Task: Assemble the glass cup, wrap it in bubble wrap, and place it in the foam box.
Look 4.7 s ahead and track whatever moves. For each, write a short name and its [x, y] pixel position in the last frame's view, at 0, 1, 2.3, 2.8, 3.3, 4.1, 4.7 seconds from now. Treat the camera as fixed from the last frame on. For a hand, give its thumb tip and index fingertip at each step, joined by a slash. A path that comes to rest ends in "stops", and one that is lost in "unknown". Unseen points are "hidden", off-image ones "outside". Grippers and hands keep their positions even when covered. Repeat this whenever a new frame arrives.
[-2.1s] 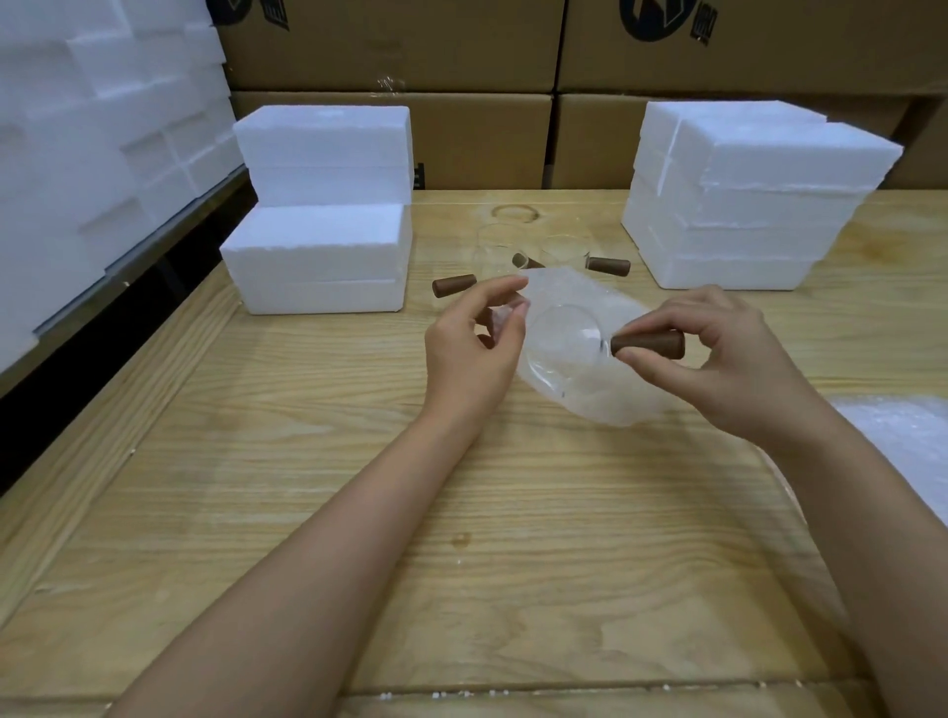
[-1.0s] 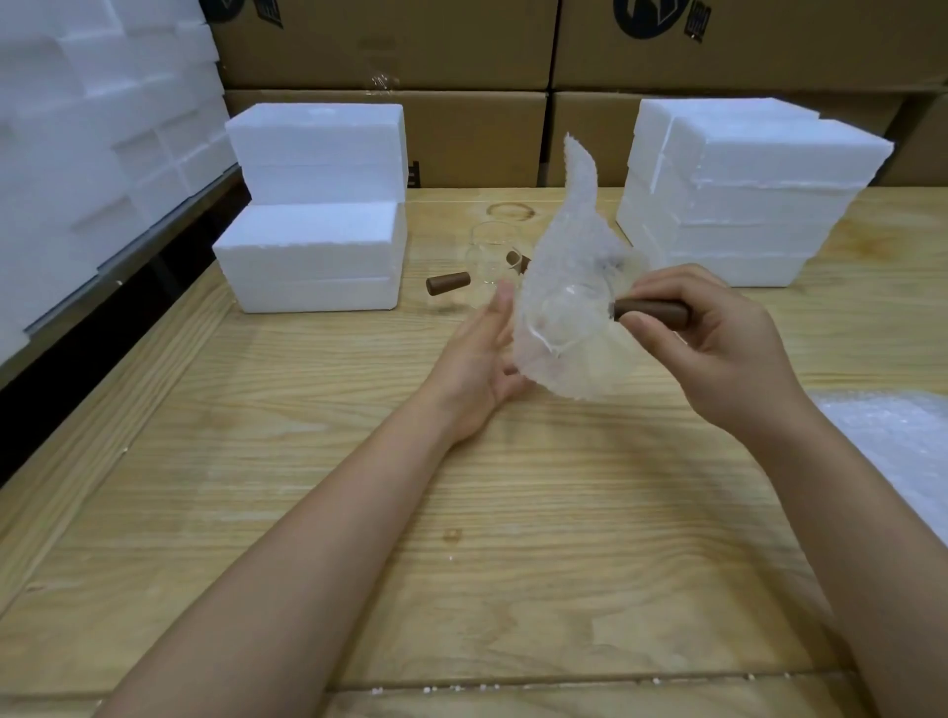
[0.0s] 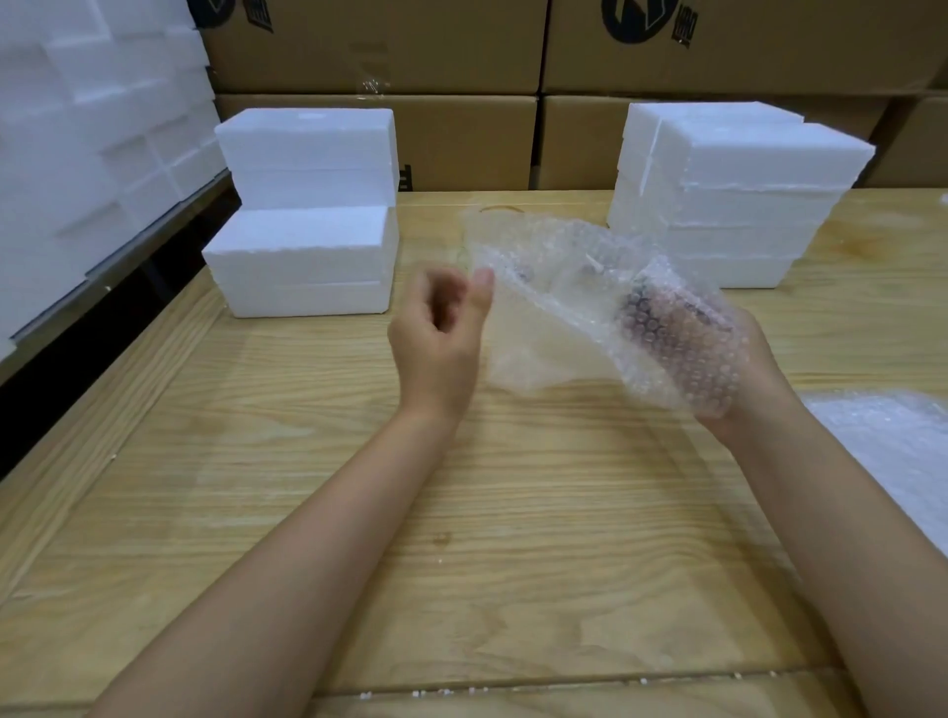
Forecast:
glass cup with wooden handle: [592, 303] [531, 334] [520, 332] [522, 353] [524, 352] [506, 351] [498, 337]
bubble wrap pouch: [592, 308] [575, 326] [565, 242] [513, 309] [524, 338] [506, 351] [498, 332]
left hand: [488, 274]/[476, 296] [555, 338]/[535, 288] [476, 277]/[516, 312] [530, 326]/[535, 317] [533, 342]/[526, 306] [502, 357]/[501, 309] [485, 350]/[495, 286]
right hand: [652, 292]/[639, 301] [564, 344]/[565, 334] [635, 223]/[622, 236] [527, 298]/[536, 292] [542, 327]/[523, 318] [494, 321]/[495, 300] [500, 339]/[505, 323]

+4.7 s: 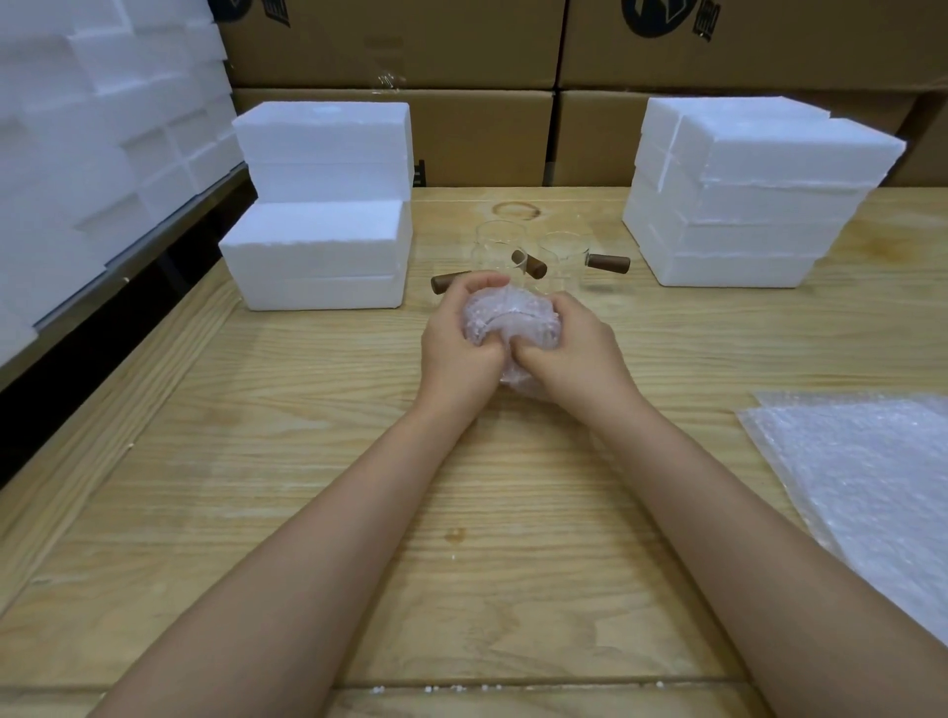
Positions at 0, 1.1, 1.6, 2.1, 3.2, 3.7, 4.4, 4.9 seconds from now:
glass cup with wooden handle: [512, 333] [539, 352] [433, 323] [394, 328] stops
bubble wrap pouch: [512, 329] [539, 352] [435, 318] [395, 325] [387, 327] stops
white foam box base: [787, 151] [787, 151] [787, 151] [787, 151] [805, 148] [690, 264] [611, 326] [573, 415]
white foam box lid: [772, 206] [772, 206] [772, 206] [772, 206] [795, 202] [680, 322] [639, 326] [592, 331]
left hand: [499, 346]/[511, 282] [547, 397]/[553, 306] [443, 312]/[425, 299] [427, 334]/[362, 271] [723, 155]/[708, 165] [538, 242]/[569, 249] [481, 290]/[482, 341] [457, 368]/[440, 389]
right hand: [515, 336]/[520, 319] [530, 356]/[539, 317] [494, 312]/[490, 305] [489, 282]/[489, 284] [945, 156]/[893, 163] [868, 262]/[811, 295] [750, 302]/[761, 356] [643, 374]/[674, 384]

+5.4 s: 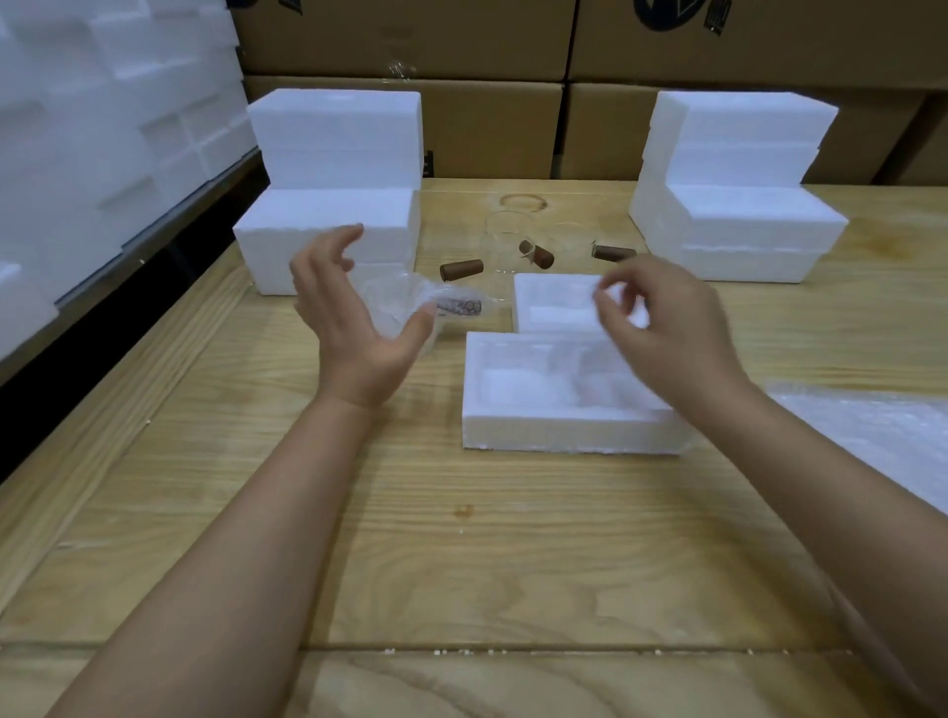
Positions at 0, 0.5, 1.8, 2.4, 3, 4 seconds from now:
glass cup with wooden handle: [400, 308] [412, 310] [532, 271] [533, 271] [539, 267] [535, 365]
bubble wrap pouch: [400, 305] [412, 306] [535, 271] [537, 270] [542, 267] [535, 362]
left hand: [431, 305]/[367, 234] [445, 326]/[392, 293] [500, 311]/[480, 220] [483, 241]/[506, 249] [492, 251]/[502, 224] [501, 390]/[505, 356]
right hand: [599, 286]/[594, 286] [457, 294]/[454, 287] [599, 259]/[604, 222] [615, 236]/[609, 296] [616, 247]/[596, 266] [588, 372]/[583, 364]

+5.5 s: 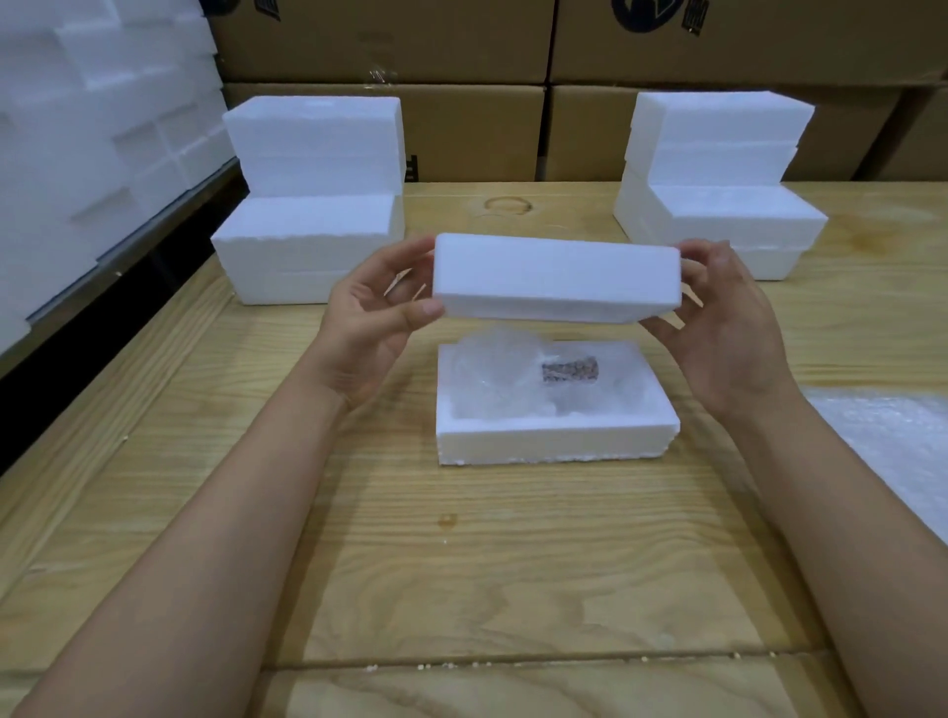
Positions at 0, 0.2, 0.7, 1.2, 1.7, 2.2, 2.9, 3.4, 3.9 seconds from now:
white foam box base: [554, 406] [554, 406] [554, 406] [554, 406] [554, 406] [559, 440] [331, 214] [293, 207] [293, 206]
white foam box lid: [557, 277] [566, 304] [569, 327] [562, 349] [558, 357] [561, 358] [327, 139] [284, 145] [281, 142]
left hand: [458, 317]/[443, 248] [449, 315]/[450, 275] [453, 382]/[470, 259] [435, 414]/[484, 322] [440, 410]/[481, 338] [475, 461]/[472, 314] [268, 227]/[214, 107] [237, 216]/[194, 123] [239, 197]/[129, 108]
right hand: [700, 246]/[670, 254] [690, 257]/[677, 272] [706, 340]/[653, 235] [678, 380]/[626, 289] [664, 377]/[618, 322] [657, 468]/[645, 352] [426, 233]/[426, 114] [364, 222]/[359, 130] [369, 185]/[426, 90]

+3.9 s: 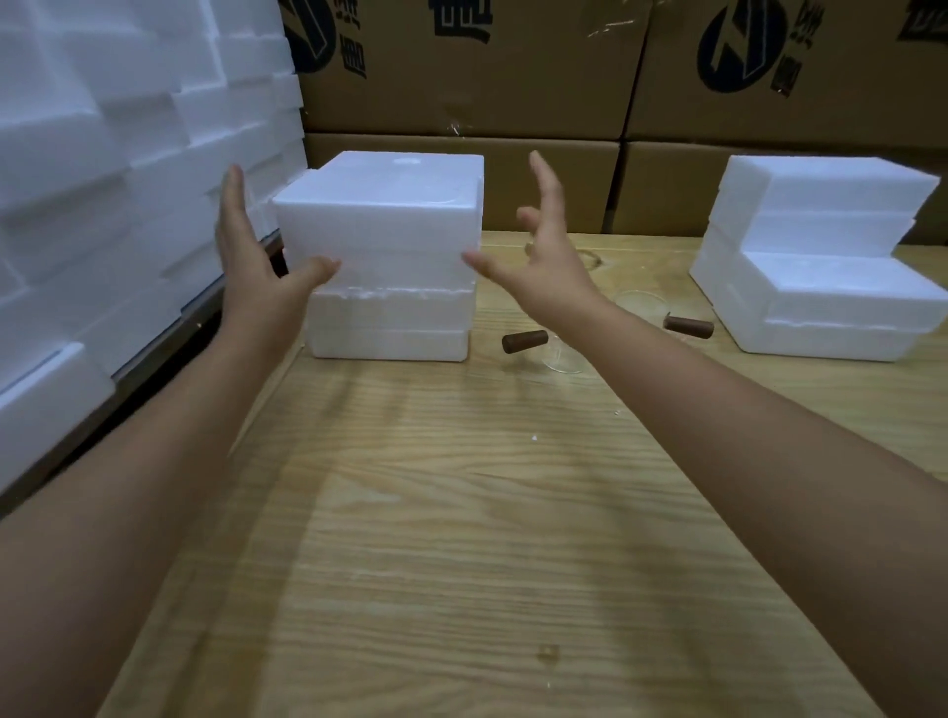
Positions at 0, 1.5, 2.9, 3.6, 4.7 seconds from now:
glass cup with wooden handle: [641, 318] [644, 328] [616, 405] [618, 414] [585, 383]
left hand: [330, 259]/[234, 171] [527, 373]/[541, 347] [631, 450]/[614, 367] [621, 443]/[620, 366] [603, 423]/[582, 345]
right hand: [463, 252]/[527, 158] [706, 322]/[698, 336] [649, 365]/[669, 396] [594, 379]/[650, 387] [568, 425]/[613, 354]

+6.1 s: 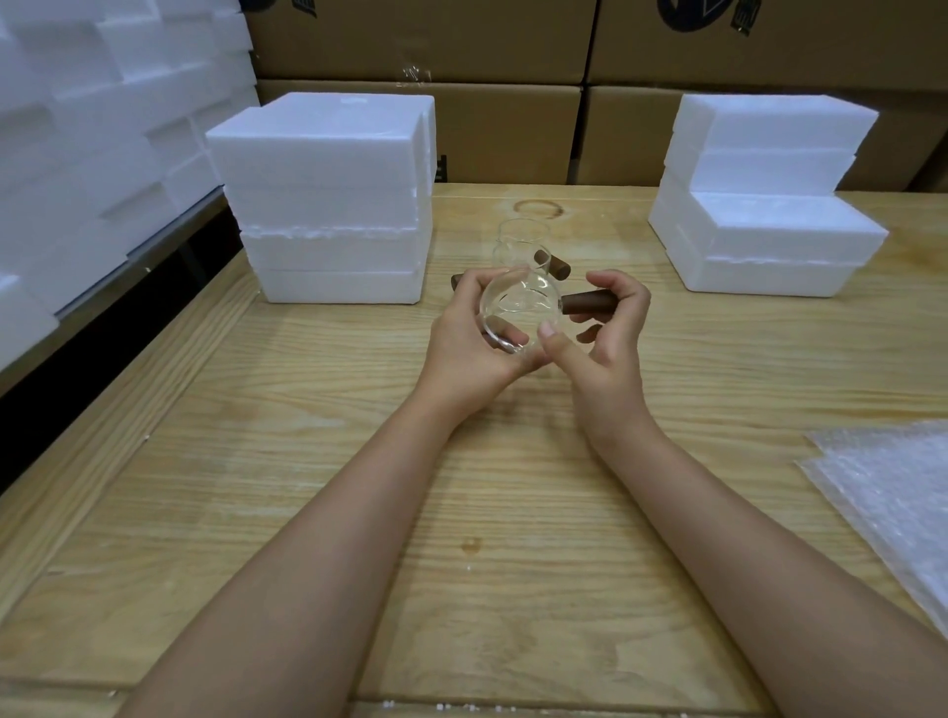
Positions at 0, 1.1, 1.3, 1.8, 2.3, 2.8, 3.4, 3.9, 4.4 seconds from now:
glass cup with wooden handle: [523, 311] [544, 309] [540, 321] [553, 331] [551, 329] [526, 312] [551, 330] [550, 331] [543, 333]
left hand: [562, 344]/[524, 276] [570, 346]/[531, 253] [572, 357]/[522, 288] [574, 366]/[557, 284] [553, 361]/[551, 291] [567, 344]/[536, 267] [557, 365]/[544, 284] [551, 350]/[545, 283] [577, 364]/[547, 277]
right hand: [534, 327]/[580, 279] [621, 280]/[605, 308] [618, 279]/[614, 318] [572, 282]/[590, 304] [496, 332]/[562, 297] [536, 308]/[536, 274] [531, 299]/[568, 304] [500, 312]/[565, 307] [589, 291]/[567, 314]

